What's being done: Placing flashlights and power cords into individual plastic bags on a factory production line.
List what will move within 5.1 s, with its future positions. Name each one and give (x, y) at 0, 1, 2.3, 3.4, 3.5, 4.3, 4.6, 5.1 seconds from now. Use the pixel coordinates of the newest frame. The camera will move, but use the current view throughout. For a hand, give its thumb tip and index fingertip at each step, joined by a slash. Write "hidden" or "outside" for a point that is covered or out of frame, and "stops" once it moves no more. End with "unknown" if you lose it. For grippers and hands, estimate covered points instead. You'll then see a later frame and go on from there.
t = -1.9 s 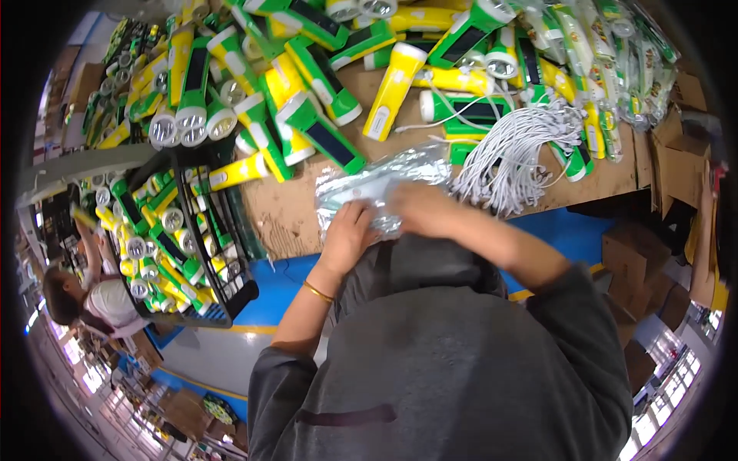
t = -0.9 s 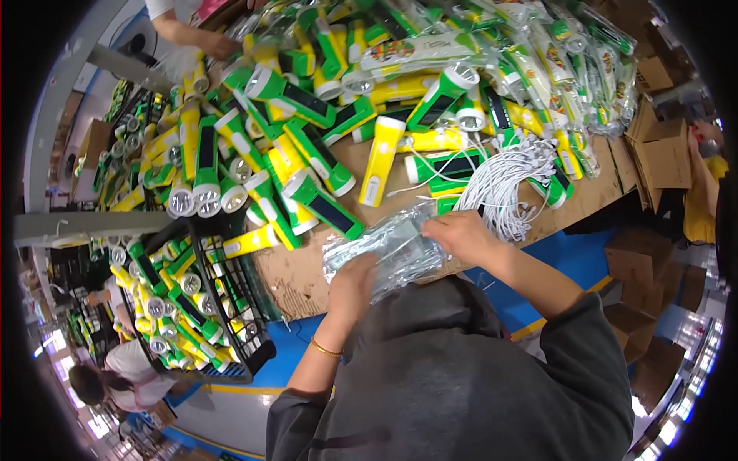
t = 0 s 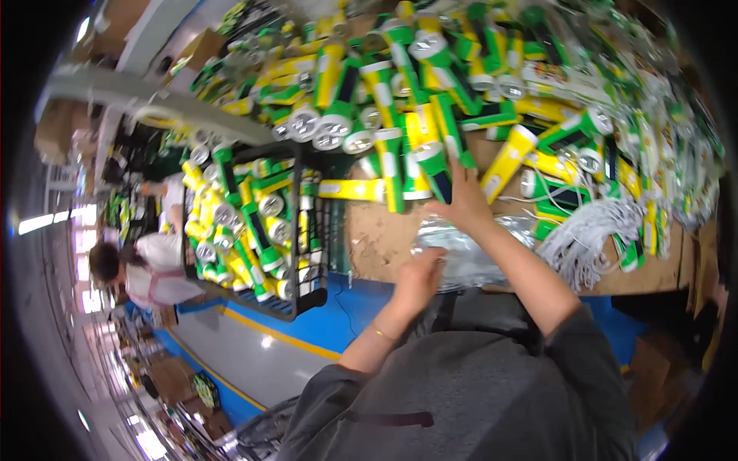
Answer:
green solar flashlight: (436, 171) (486, 252) (480, 254) (441, 255) (441, 257) hidden hidden hidden
clear printed plastic bag: hidden hidden hidden hidden hidden (483, 242) (470, 228) (441, 238)
white power cord: hidden (554, 229) (496, 256) (494, 253) (494, 254) hidden hidden hidden
left hand: (438, 263)/(440, 255) (440, 269)/(460, 244) (448, 263)/(458, 239) (486, 254)/(491, 237) (488, 256)/(493, 240) (466, 275)/(464, 268) (478, 246)/(476, 245) (498, 214)/(494, 213)
right hand: (438, 200)/(456, 162) (540, 213)/(543, 208) (507, 263)/(505, 259) (493, 249)/(496, 246) (494, 250)/(496, 247) (627, 153)/(626, 142) (487, 235)/(487, 234) (518, 228)/(504, 228)

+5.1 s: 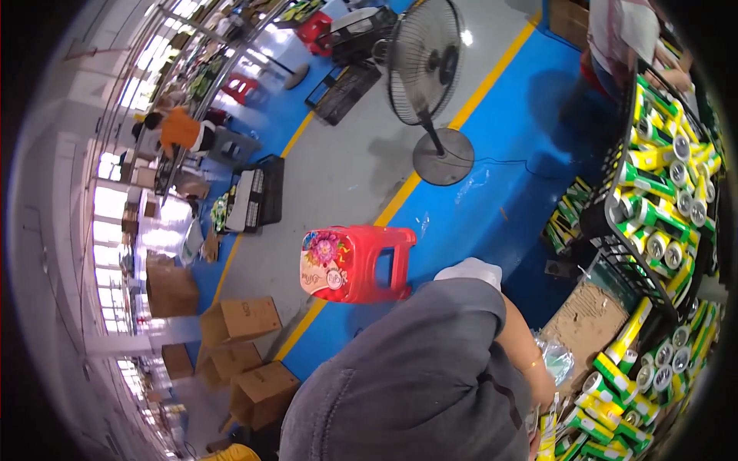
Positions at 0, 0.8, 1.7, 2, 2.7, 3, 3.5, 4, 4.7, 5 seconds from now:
green and yellow solar flashlight: hidden hidden (600, 414) (557, 418) (526, 409) (525, 408) (533, 394) (538, 404) (551, 404) (558, 406)
clear printed plastic bag: (551, 366) (526, 400) (535, 395) (509, 401) (515, 404) (515, 402) (521, 388) (525, 392) (541, 388) (543, 389)
white power cord: hidden hidden hidden hidden (516, 436) outside (537, 403) (527, 409) (518, 402) (516, 420)
left hand: (527, 414)/(529, 408) (530, 422)/(535, 417) (545, 368)/(545, 379) (528, 385)/(538, 391) (530, 380)/(536, 384) (528, 378)/(536, 387) (529, 379)/(537, 380) (533, 375)/(546, 381) (580, 360)/(583, 373) (518, 417)/(526, 425)
right hand: (518, 442)/(526, 432) (532, 427)/(542, 425) (592, 401)/(590, 423) (538, 413)/(555, 417) (506, 442)/(503, 446) outside (522, 401)/(519, 400) (513, 419)/(512, 419) (505, 414)/(519, 415) (515, 416)/(518, 417)

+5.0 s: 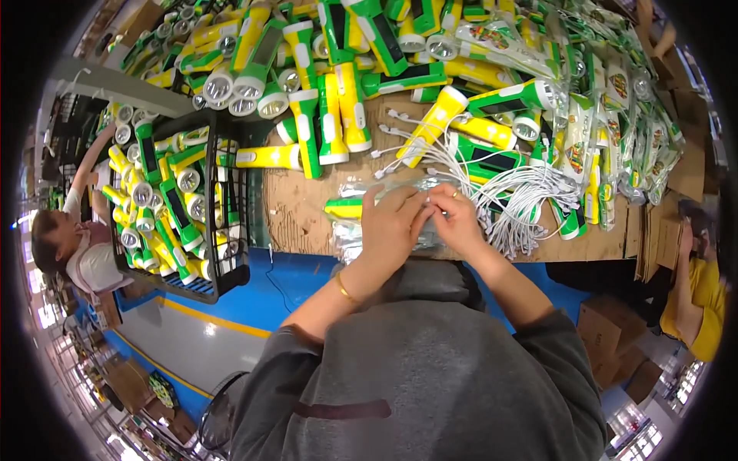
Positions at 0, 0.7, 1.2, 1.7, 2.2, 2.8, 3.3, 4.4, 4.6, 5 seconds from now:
yellow and green flashlight: (431, 126) (431, 126) (431, 126) (431, 126) (431, 126) (433, 124) (447, 60) (405, 205) (396, 198) (392, 203)
clear printed plastic bag: hidden (424, 205) (406, 193) (411, 194) (399, 206) (410, 212) (403, 202) (400, 205) (396, 206) (391, 210)
left hand: (421, 213)/(421, 198) (396, 232)/(392, 223) (397, 212)/(395, 210) (389, 209)/(382, 206) (435, 206)/(436, 203) (365, 214)/(370, 211) (368, 224)/(375, 200) (367, 218)/(388, 189) (352, 209)/(368, 184) (365, 213)/(369, 185)
right hand: (428, 204)/(427, 199) (595, 111)/(600, 101) (414, 210)/(415, 207) (460, 179)/(458, 177) (446, 202)/(441, 192) (434, 123)/(419, 113) (481, 88)/(474, 56) (414, 213)/(406, 199) (432, 221)/(427, 207) (381, 156)/(373, 159)

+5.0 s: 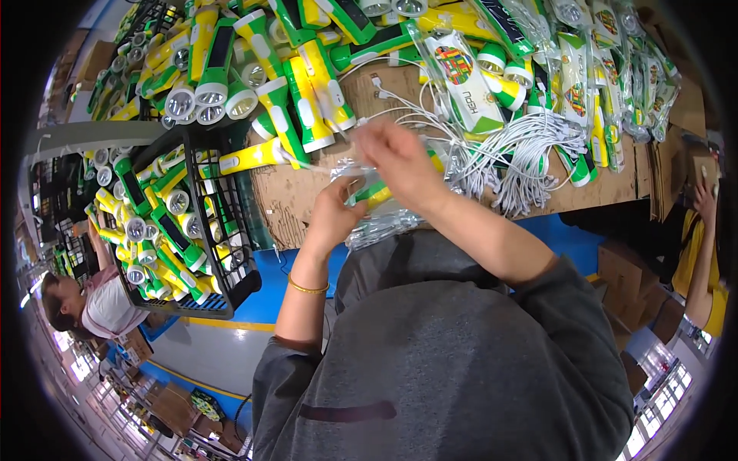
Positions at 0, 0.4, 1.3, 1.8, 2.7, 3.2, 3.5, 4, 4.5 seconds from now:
yellow and green flashlight: (503, 89) (503, 89) (503, 89) (503, 89) (503, 89) (503, 89) (479, 69) (373, 221) (398, 199)
clear printed plastic bag: (390, 192) (394, 186) (417, 168) hidden hidden hidden hidden hidden hidden
clear printed plastic bag: hidden hidden hidden (399, 186) (395, 180) (397, 181) (423, 205) (407, 188) (400, 208)
white power cord: (334, 150) (414, 169) hidden hidden hidden hidden hidden hidden hidden
bagged flashlight with printed label: (461, 78) (461, 78) (461, 78) (461, 78) (461, 78) (461, 78) (461, 78) (461, 78) (399, 121)
left hand: (364, 201)/(361, 170) (362, 206)/(364, 171) (392, 165)/(390, 159) (380, 210)/(381, 199) (415, 195)/(422, 183) (330, 192)/(330, 188) (367, 204)/(376, 201) (384, 228)/(389, 195) (349, 221)/(361, 195)
right hand: (366, 142)/(358, 146) (433, 187)/(429, 178) (431, 149)/(431, 148) (542, 92)/(532, 80) (428, 187)/(424, 182) (494, 104)/(492, 87) (477, 87)/(477, 65) (390, 224)/(376, 188) (404, 171)/(399, 158)

